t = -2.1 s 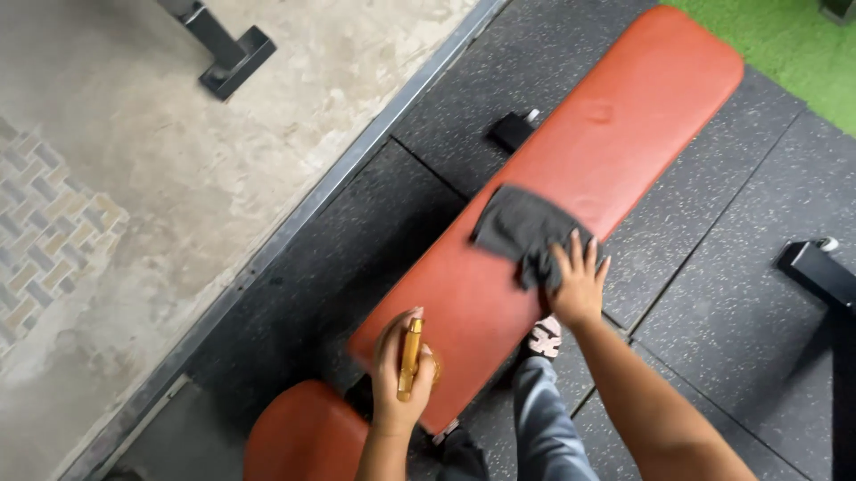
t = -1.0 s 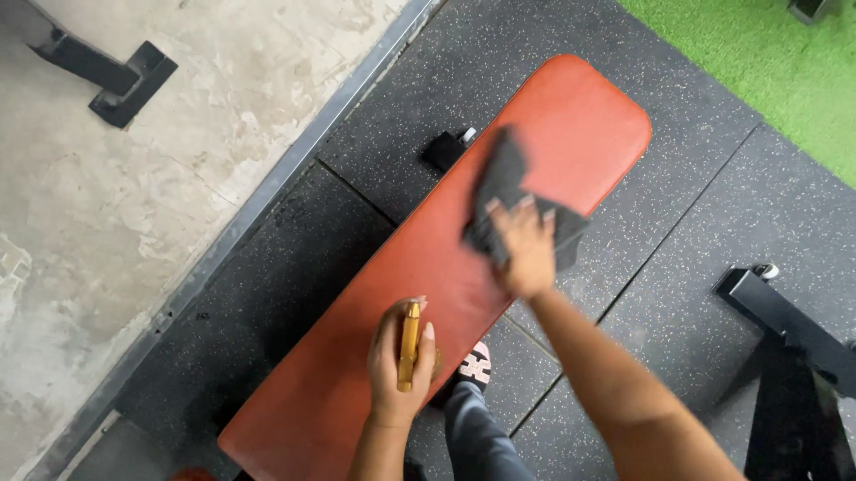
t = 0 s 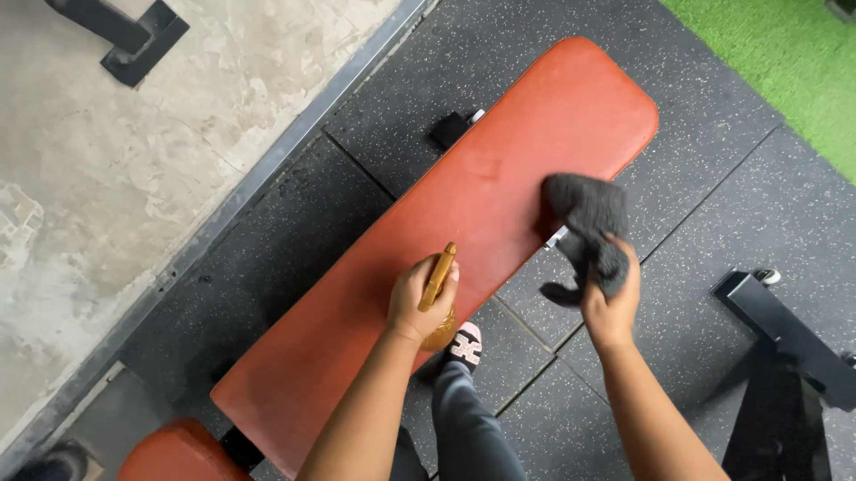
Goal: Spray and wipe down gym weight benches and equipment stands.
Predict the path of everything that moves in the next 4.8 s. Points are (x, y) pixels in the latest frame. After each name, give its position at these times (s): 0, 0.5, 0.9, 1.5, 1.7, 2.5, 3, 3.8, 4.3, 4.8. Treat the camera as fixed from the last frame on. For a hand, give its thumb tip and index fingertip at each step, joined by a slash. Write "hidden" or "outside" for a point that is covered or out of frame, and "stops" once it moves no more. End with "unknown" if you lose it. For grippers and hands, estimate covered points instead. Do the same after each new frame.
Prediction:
gold spray bottle: (436, 305) (411, 291) (430, 325) (441, 312) (453, 320) (434, 358) (406, 327) (413, 281) (415, 254) (420, 197)
dark gray cloth: (588, 232) (639, 209) (639, 209) (639, 209) (639, 209) (639, 209) (639, 209) (482, 219) (591, 98) (522, 178)
left hand: (455, 271)/(449, 266) (418, 265)/(407, 242) (436, 312)/(447, 279) (430, 276)/(432, 239) (462, 309)/(422, 254) (459, 359)/(439, 359) (411, 322)/(390, 267) (422, 255)/(415, 234) (421, 237)/(423, 212) (427, 177)/(420, 154)
right hand: (594, 269)/(609, 239) (439, 337)/(443, 254) (429, 364)/(431, 295) (479, 386)/(485, 282) (474, 378)/(500, 284) (503, 370)/(448, 324) (440, 365)/(429, 297) (434, 270)/(416, 226) (586, 91)/(605, 55) (537, 231)/(525, 190)

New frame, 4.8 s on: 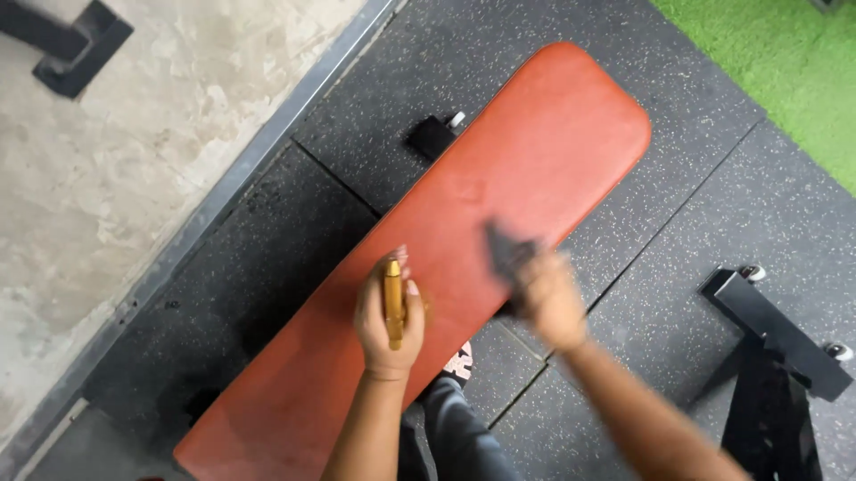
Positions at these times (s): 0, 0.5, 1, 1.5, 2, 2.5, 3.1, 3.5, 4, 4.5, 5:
gold spray bottle: (400, 307) (420, 284) (422, 277) (420, 278) (418, 286) (363, 332) (323, 370) (391, 373) (445, 339) (471, 309) (481, 277)
dark gray cloth: (514, 262) (563, 174) (612, 122) (546, 184) (484, 245) (531, 192) (424, 364) (532, 290) (527, 279) (594, 264) (609, 176)
left hand: (408, 281)/(399, 255) (421, 271)/(416, 239) (426, 266)/(419, 235) (426, 272)/(421, 243) (427, 280)/(416, 249) (374, 311)/(364, 283) (326, 349)/(319, 318) (400, 354)/(406, 322) (457, 325)/(464, 292) (480, 295)/(491, 265) (479, 264)/(471, 236)
right hand: (525, 300)/(514, 258) (488, 179)/(471, 139) (586, 71)/(614, 42) (515, 231)/(490, 182) (425, 276)/(416, 228) (501, 207)/(524, 160) (394, 379)/(387, 333) (506, 281)/(556, 272) (514, 250)/(575, 251) (595, 223)/(621, 218) (475, 197)/(484, 199)

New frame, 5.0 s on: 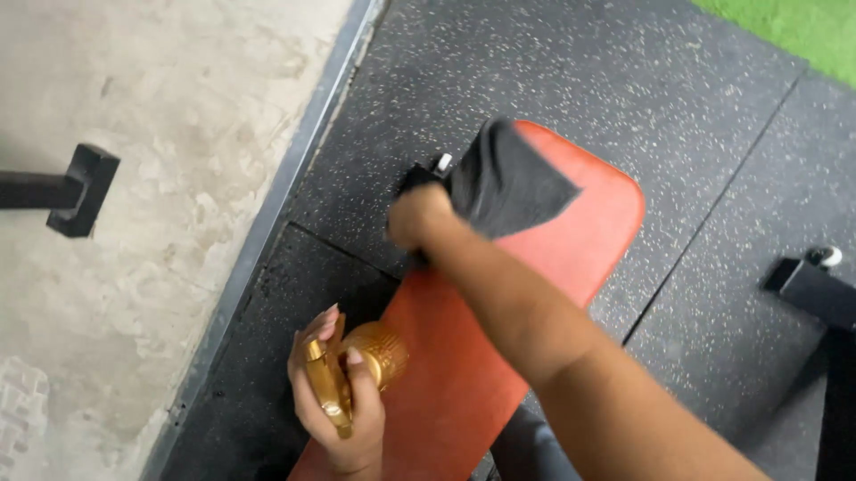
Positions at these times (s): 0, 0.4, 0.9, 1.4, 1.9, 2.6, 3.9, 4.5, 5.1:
gold spray bottle: (350, 369) (367, 377) (352, 437) outside outside outside outside outside outside
dark gray cloth: (498, 187) (562, 169) (544, 146) (436, 255) (427, 303) (419, 403) (371, 473) (438, 443) (419, 476)
left hand: (350, 350)/(324, 327) (363, 364)/(328, 348) (351, 417)/(329, 395) (328, 477)/(299, 461) outside outside outside outside outside
right hand: (390, 235)/(406, 229) (484, 244)/(470, 213) (448, 193)/(481, 158) (377, 325)/(404, 289) (369, 363)/(397, 328) (406, 467)/(381, 440) outside/(323, 450) outside/(409, 447) (409, 476)/(383, 465)

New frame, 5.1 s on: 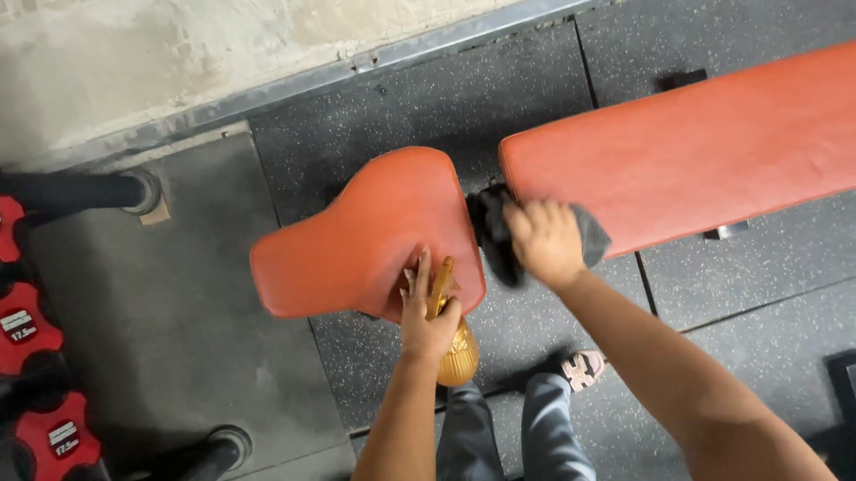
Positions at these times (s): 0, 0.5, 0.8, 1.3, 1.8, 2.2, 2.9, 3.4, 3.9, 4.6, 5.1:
gold spray bottle: (451, 331) (446, 333) (454, 326) (528, 302) (651, 251) (667, 231) (800, 202) (832, 191) outside outside (853, 214)
dark gray cloth: (528, 237) (538, 231) (555, 244) (652, 253) (644, 255) (618, 241) (755, 207) (745, 220) outside outside outside
left hand: (455, 299)/(429, 251) (448, 295)/(419, 250) (457, 292)/(429, 250) (531, 283)/(511, 235) (655, 237)/(654, 181) (667, 215)/(663, 164) (802, 195)/(816, 142) (834, 180)/(852, 125) outside outside (851, 208)/(848, 167)
right hand: (518, 231)/(508, 207) (483, 236)/(477, 200) (525, 285)/(514, 263) (655, 291)/(624, 278) (638, 250)/(610, 236) (650, 228)/(616, 215) (754, 195)/(746, 215) (752, 203)/(752, 210) outside outside outside

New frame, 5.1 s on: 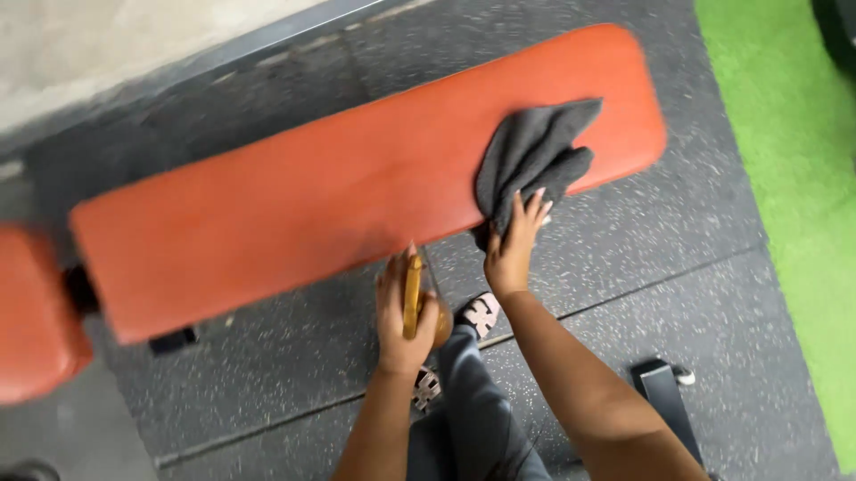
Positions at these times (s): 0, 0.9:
gold spray bottle: (421, 305) (356, 341)
dark gray cloth: (530, 163) (289, 235)
left hand: (430, 295)/(411, 253) (352, 328)/(322, 313)
right hand: (503, 230)/(521, 193) (360, 247)/(325, 224)

